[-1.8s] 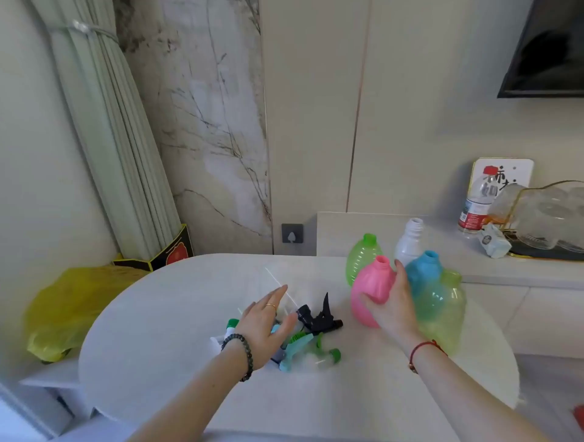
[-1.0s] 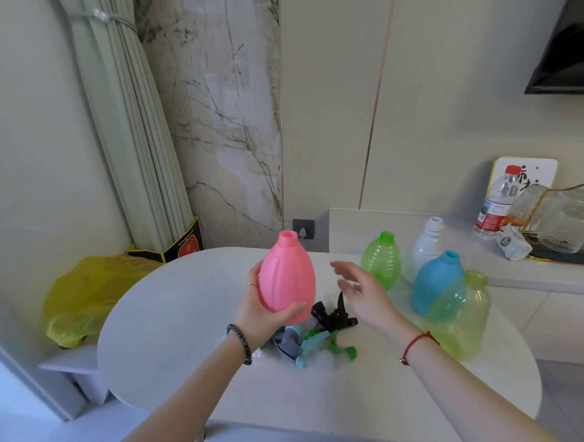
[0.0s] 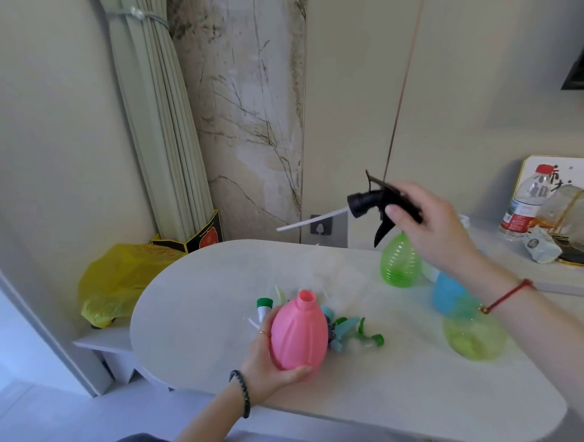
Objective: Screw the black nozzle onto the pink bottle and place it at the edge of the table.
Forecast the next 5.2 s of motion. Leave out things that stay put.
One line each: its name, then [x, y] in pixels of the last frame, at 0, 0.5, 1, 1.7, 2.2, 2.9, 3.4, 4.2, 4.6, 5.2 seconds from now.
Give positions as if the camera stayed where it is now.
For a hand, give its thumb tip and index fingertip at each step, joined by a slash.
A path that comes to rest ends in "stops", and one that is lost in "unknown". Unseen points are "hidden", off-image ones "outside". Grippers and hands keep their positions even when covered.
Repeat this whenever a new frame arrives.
pink plastic bottle: [299, 335] [312, 327] [314, 330] [314, 330] [314, 330] [315, 331] [325, 338] [265, 223] [238, 227] [238, 233]
black spray nozzle: [383, 204] [353, 222] [321, 277] [326, 288] [313, 275] [320, 285] [337, 282] [263, 165] [233, 187] [235, 190]
left hand: [314, 370]/[287, 306] [329, 361]/[298, 300] [329, 360]/[301, 302] [330, 360]/[302, 303] [331, 360]/[302, 300] [331, 363]/[303, 304] [320, 358]/[301, 311] [262, 209]/[255, 193] [236, 216]/[229, 207] [258, 229]/[233, 212]
right hand: [385, 208]/[378, 187] [359, 218]/[337, 213] [327, 274]/[314, 276] [308, 262]/[321, 287] [322, 261]/[305, 261] [313, 275]/[322, 276] [347, 265]/[339, 239] [252, 233]/[276, 196] [227, 229]/[242, 208] [267, 250]/[278, 217]

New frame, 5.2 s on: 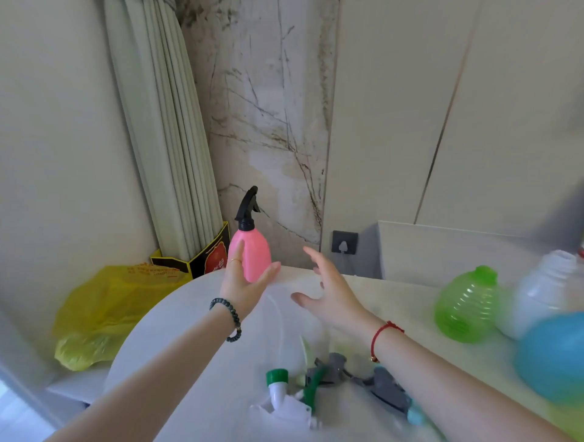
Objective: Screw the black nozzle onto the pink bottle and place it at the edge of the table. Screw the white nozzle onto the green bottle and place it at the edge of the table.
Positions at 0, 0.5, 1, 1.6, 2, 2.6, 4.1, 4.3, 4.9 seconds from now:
ribbed green bottle: [468, 306] [468, 306] [462, 290] outside [378, 438] outside outside outside outside
white spray nozzle with green trigger: [291, 402] [291, 402] [291, 402] [291, 402] [290, 398] [234, 261] [397, 332] [393, 330] [411, 329]
left hand: [278, 262]/[245, 236] [453, 302]/[401, 262] [424, 300]/[393, 270] outside/[365, 388] [310, 427]/[301, 378] [195, 212]/[258, 275] [431, 353]/[392, 346] [422, 357]/[386, 325] [434, 363]/[407, 310]
right hand: [289, 291]/[304, 245] [470, 317]/[507, 273] [438, 303]/[475, 271] outside/[372, 389] outside/[378, 381] outside/[379, 393] [439, 333]/[431, 321] [466, 312]/[453, 331] outside/[427, 354]

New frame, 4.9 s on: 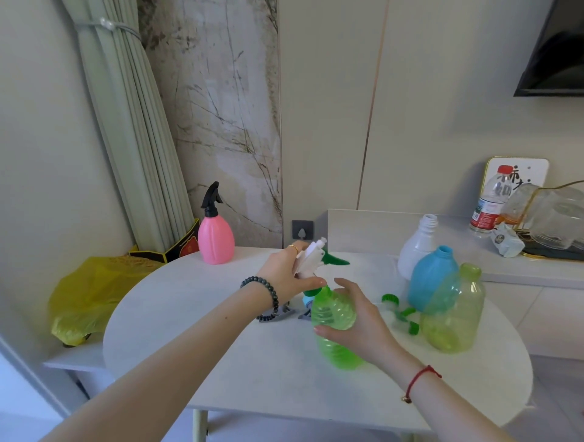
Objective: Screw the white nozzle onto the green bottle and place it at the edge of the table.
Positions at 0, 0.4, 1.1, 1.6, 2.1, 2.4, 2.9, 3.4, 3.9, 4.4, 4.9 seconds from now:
ribbed green bottle: [336, 326] [318, 331] stops
white spray nozzle with green trigger: [313, 260] [324, 272] [325, 282] [326, 286] [329, 286] [320, 286] [319, 287] [319, 275] stops
left hand: [326, 278]/[315, 251] [332, 291]/[323, 264] [335, 340]/[319, 297] [330, 337]/[313, 297] [331, 336]/[315, 296] [331, 336]/[317, 298] [332, 338]/[316, 297] [331, 338]/[316, 299] [331, 338]/[319, 297] [330, 338]/[318, 297] [327, 338]/[313, 296]
right hand: [311, 329]/[329, 279] [298, 336]/[324, 284] [320, 301]/[306, 276] [309, 295]/[328, 290] [330, 304]/[316, 298] [311, 306]/[326, 296] [307, 302]/[317, 281] [304, 299]/[330, 298] [308, 296]/[321, 295] [309, 300]/[320, 285] [300, 293]/[328, 299]

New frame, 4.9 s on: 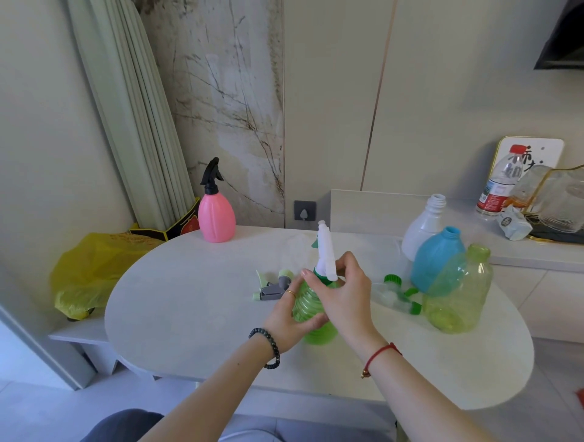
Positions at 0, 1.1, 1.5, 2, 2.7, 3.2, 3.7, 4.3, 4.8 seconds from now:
ribbed green bottle: [317, 309] [317, 310] [317, 309] [319, 309] [318, 310] [319, 311] [307, 290] [261, 211] [259, 217]
white spray nozzle with green trigger: [325, 252] [329, 255] [325, 254] [315, 260] [316, 260] [317, 261] [286, 230] [269, 173] [257, 179]
left hand: [328, 315]/[315, 274] [331, 314]/[317, 275] [331, 314]/[319, 275] [329, 313]/[317, 275] [334, 315]/[320, 273] [334, 319]/[319, 272] [291, 288]/[290, 267] [267, 208]/[253, 195] [259, 222]/[240, 213]
right hand: [302, 270]/[330, 276] [303, 272]/[323, 269] [309, 276]/[326, 270] [302, 281]/[321, 270] [310, 281]/[314, 269] [312, 284]/[314, 268] [308, 321]/[319, 272] [246, 226]/[265, 201] [260, 235]/[280, 203]

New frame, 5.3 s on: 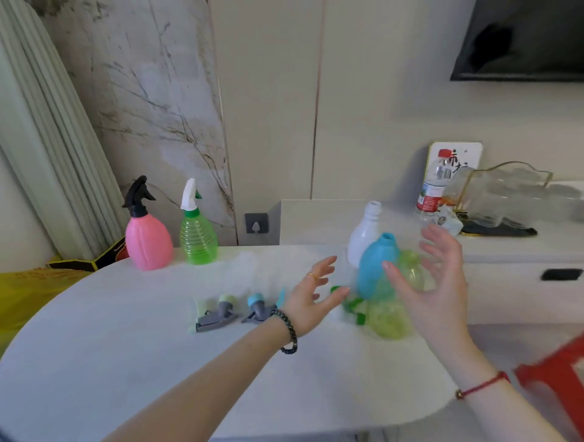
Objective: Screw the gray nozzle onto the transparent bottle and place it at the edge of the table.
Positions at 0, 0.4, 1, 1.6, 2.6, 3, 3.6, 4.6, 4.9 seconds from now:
transparent yellow-green bottle: [395, 299] [399, 294] [264, 321] [264, 322] [265, 325] [266, 325] [266, 327] stops
gray spray nozzle with pale green trigger: [214, 316] [214, 316] [214, 316] [204, 289] [197, 164] [265, 255] [256, 260] [260, 260] [261, 260]
left hand: [346, 287]/[337, 255] [389, 284]/[381, 264] [233, 300]/[234, 282] [208, 290]/[211, 275] [206, 129]/[212, 159] [283, 241]/[281, 249] [268, 250]/[268, 261] [272, 250]/[273, 260] [272, 251]/[273, 261]
right hand: [378, 265]/[420, 226] [377, 310]/[403, 267] [248, 347]/[269, 286] [248, 350]/[273, 290] [249, 348]/[272, 291] [248, 348]/[273, 290] [247, 345]/[270, 284] [250, 284]/[254, 271] [250, 286]/[251, 272]

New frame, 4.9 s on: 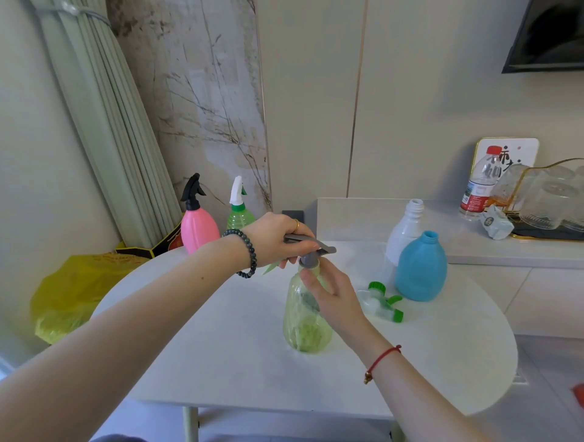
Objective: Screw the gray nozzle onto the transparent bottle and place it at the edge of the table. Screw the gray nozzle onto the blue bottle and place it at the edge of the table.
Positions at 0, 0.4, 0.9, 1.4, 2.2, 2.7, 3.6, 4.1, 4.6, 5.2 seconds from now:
transparent yellow-green bottle: [308, 312] [308, 312] [307, 312] [307, 313] [306, 313] [305, 314] [305, 319] [287, 215] [283, 225] [288, 225]
gray spray nozzle with pale green trigger: [308, 249] [308, 249] [307, 249] [306, 250] [306, 251] [305, 252] [297, 249] [286, 153] [282, 182] [284, 180]
left hand: [318, 241]/[318, 250] [319, 242]/[319, 248] [319, 243]/[319, 250] [319, 243]/[318, 250] [315, 242]/[317, 251] [316, 243]/[316, 251] [277, 294]/[260, 266] [285, 221]/[273, 204] [279, 231]/[269, 220] [367, 260]/[359, 236]
right hand: [295, 273]/[297, 260] [297, 269]/[296, 260] [290, 273]/[304, 262] [290, 275]/[297, 258] [297, 273]/[294, 265] [289, 277]/[297, 265] [291, 361]/[310, 292] [274, 244]/[292, 213] [269, 244]/[289, 222] [397, 245]/[431, 216]

